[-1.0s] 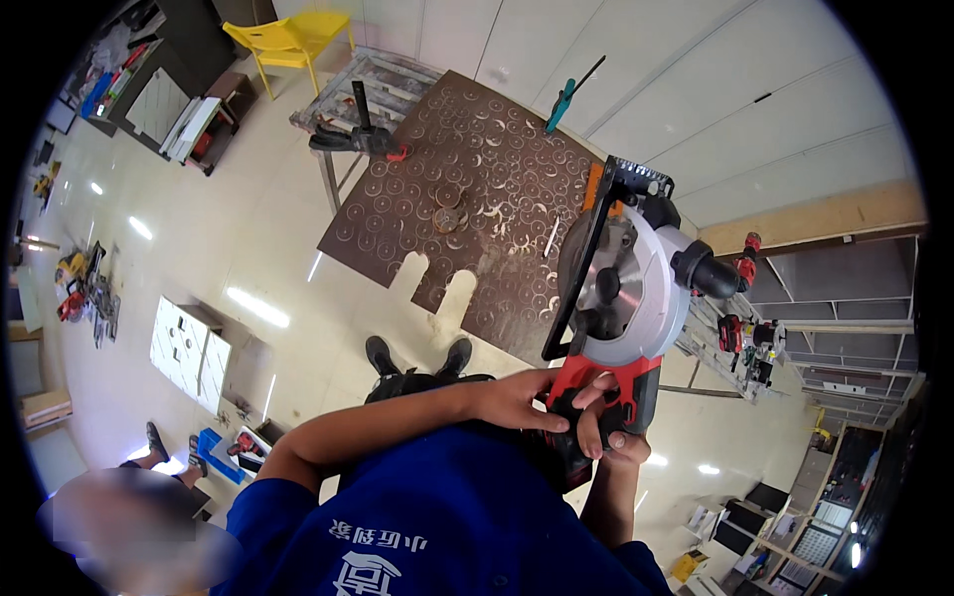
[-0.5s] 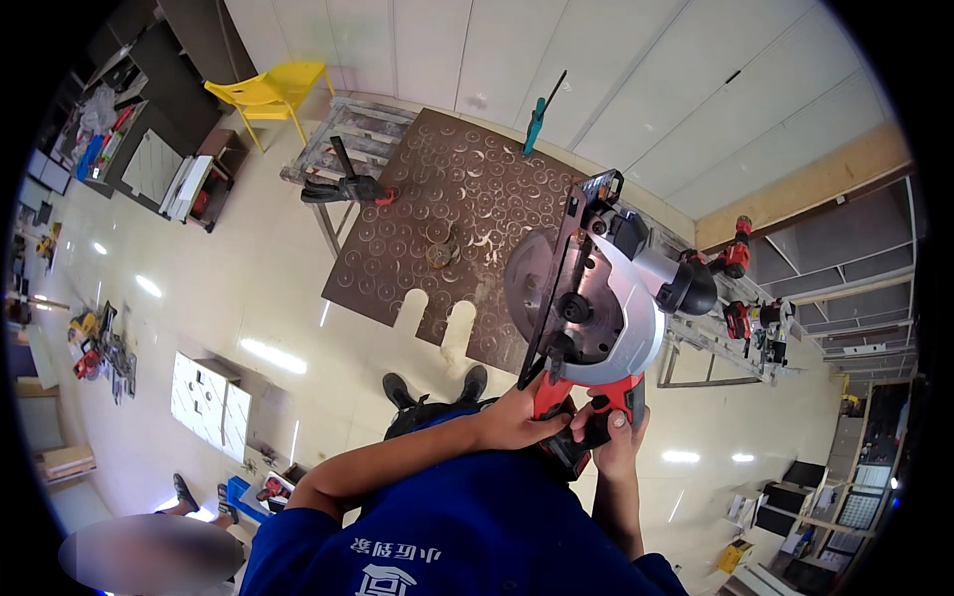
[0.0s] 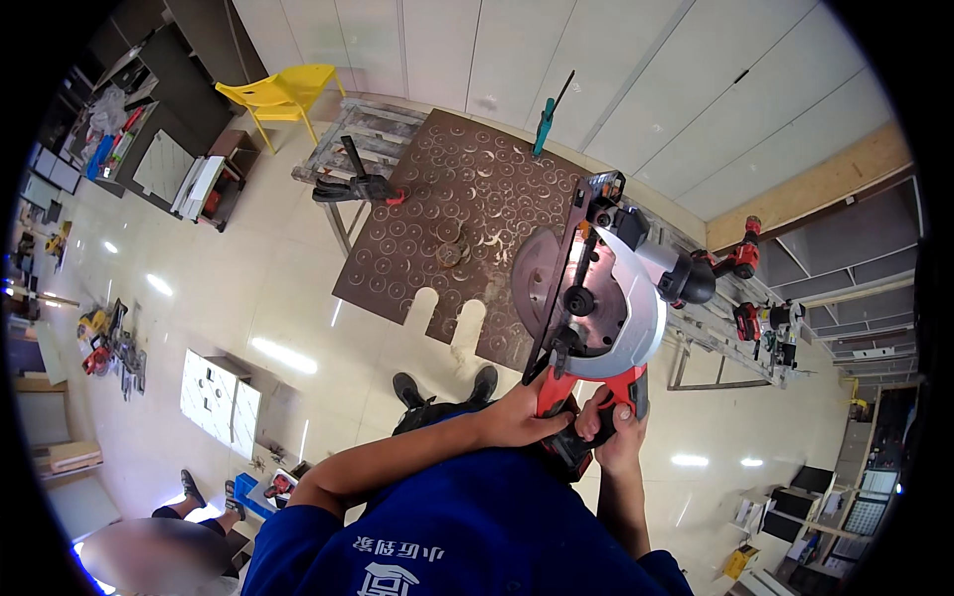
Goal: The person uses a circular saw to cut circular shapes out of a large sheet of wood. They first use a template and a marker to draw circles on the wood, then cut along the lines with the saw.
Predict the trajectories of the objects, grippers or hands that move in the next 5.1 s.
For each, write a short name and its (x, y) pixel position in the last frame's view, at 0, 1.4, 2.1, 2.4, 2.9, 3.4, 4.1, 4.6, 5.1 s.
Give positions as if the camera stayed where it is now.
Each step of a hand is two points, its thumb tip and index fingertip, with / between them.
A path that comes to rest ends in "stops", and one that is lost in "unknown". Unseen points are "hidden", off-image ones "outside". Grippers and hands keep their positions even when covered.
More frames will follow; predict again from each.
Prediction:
red and silver cordless circular saw: (604, 310) (619, 327) (619, 330) (595, 338) (600, 346) (638, 333) (585, 313) (550, 313) (508, 239)
left hand: (567, 421)/(577, 379) (542, 289)/(533, 288) (530, 322)/(527, 318) (503, 313)/(509, 296) (501, 328)/(506, 305) (470, 302)/(478, 291) (404, 398)/(408, 388) (438, 359)/(448, 348) (519, 284)/(514, 280)
right hand: (627, 405)/(595, 402) (617, 424)/(609, 396) (613, 427)/(607, 400) (586, 431)/(588, 432) (584, 440)/(589, 427) (632, 422)/(622, 399) (580, 370)/(582, 359) (543, 335)/(546, 341) (481, 306)/(500, 278)

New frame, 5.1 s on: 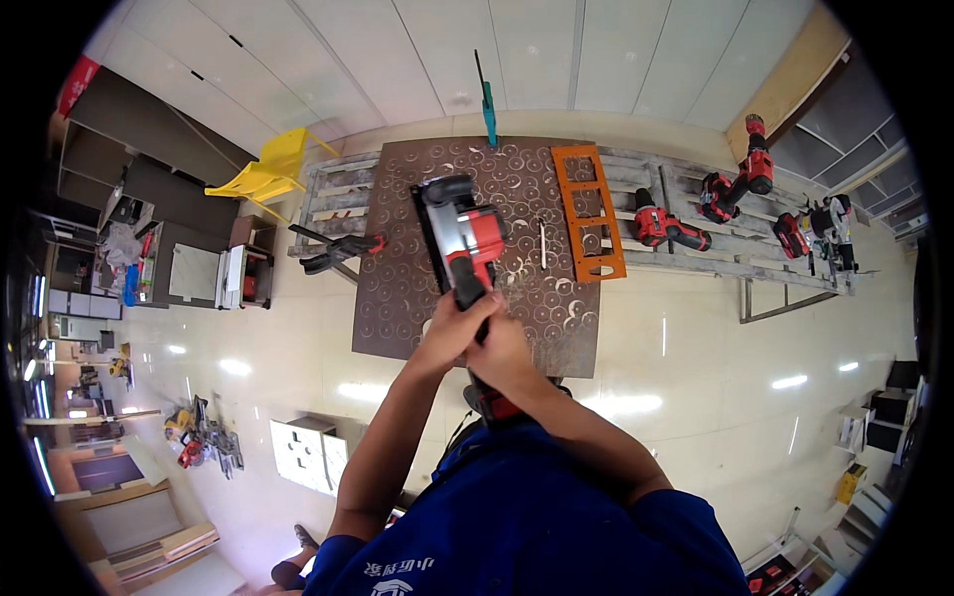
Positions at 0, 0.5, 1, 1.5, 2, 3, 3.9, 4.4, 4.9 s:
red and silver cordless circular saw: (465, 261) (402, 292) (392, 309) (468, 250) (520, 184) (523, 164) (512, 182) stops
red cordless drill with hole saw bit: (747, 176) (747, 176) (747, 176) (747, 176) (747, 176) (747, 176) (750, 182) (732, 171) (423, 415)
left hand: (494, 300)/(493, 295) (403, 357)/(401, 347) (395, 357)/(393, 357) (469, 293)/(466, 296) (519, 215)/(512, 223) (519, 207)/(503, 184) (468, 290)/(457, 264) (560, 342)/(549, 308) (496, 455)/(452, 391)
right hand: (463, 335)/(475, 300) (525, 390)/(522, 354) (573, 407)/(575, 385) (618, 363)/(620, 345) (638, 344)/(636, 327) (714, 233)/(718, 222) (725, 181)/(731, 172) (694, 238)/(693, 229) (463, 446)/(438, 407)

